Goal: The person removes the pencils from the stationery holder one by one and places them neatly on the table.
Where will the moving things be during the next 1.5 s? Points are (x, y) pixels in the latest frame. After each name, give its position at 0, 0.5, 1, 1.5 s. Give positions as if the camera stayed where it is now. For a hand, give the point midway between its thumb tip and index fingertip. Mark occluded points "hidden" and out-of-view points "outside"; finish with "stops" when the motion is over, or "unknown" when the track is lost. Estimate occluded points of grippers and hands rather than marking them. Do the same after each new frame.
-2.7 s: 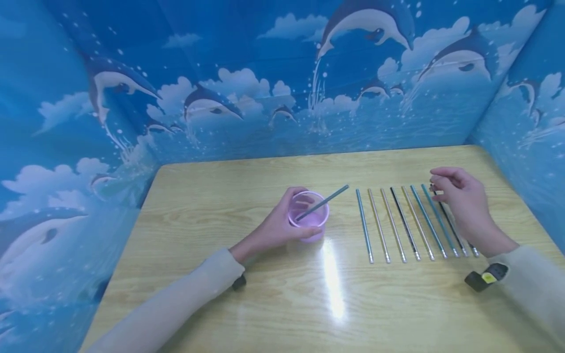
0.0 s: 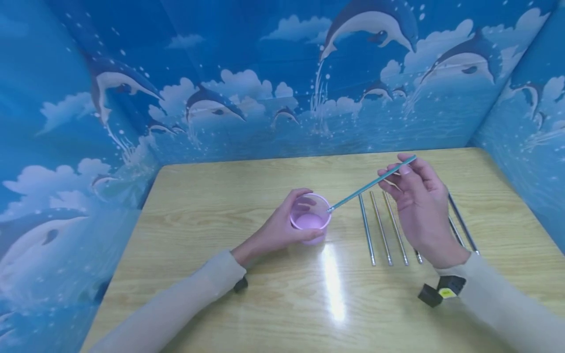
teal pencil: (372, 183) (416, 192) (450, 204) (480, 217)
right hand: (400, 162) (438, 157) (457, 165) (464, 179)

